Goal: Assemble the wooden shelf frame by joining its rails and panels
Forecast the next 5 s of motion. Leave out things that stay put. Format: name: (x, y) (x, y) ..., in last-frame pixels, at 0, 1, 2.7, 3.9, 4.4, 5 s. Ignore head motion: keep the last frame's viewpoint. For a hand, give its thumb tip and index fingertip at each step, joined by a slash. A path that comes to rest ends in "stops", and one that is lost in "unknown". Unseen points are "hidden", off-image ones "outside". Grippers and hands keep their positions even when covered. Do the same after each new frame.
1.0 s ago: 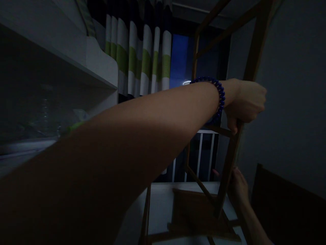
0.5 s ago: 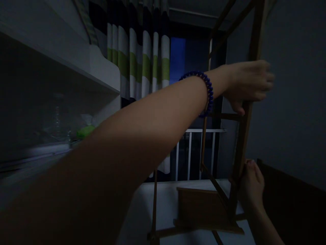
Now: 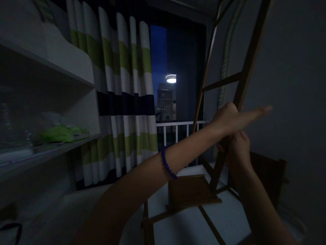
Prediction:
ladder-like wooden side frame: (223, 82) (175, 89) (213, 111) (221, 165) (216, 159) (218, 161)
brown wooden shelf panel: (190, 192) (190, 192) hidden (226, 190) (228, 180) (234, 181)
left hand: (263, 108)/(247, 119) (164, 101)/(156, 114) (173, 144)/(167, 149) (204, 185)/(198, 188) (194, 174)/(194, 176) (204, 177)/(198, 177)
right hand: (231, 125)/(229, 131) (153, 199)/(153, 195) unknown

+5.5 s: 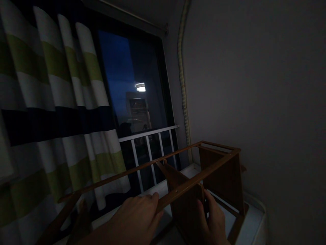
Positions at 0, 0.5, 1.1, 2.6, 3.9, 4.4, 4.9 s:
ladder-like wooden side frame: (178, 175) (177, 173) (176, 172) (185, 175) stops
brown wooden shelf panel: (185, 206) (184, 205) (186, 205) (192, 217) (189, 220) (189, 220) (188, 217)
left hand: (160, 208)/(160, 212) (171, 203)/(165, 210) (171, 196)/(166, 203) (193, 201)/(183, 203) (191, 200)/(183, 202) (190, 202)/(182, 204) (193, 207)/(182, 208)
right hand: (200, 203)/(201, 190) (199, 189)/(206, 171) (198, 189)/(206, 173) (199, 195)/(211, 177) (197, 200)/(211, 182) (196, 202)/(210, 182) (196, 200)/(204, 180)

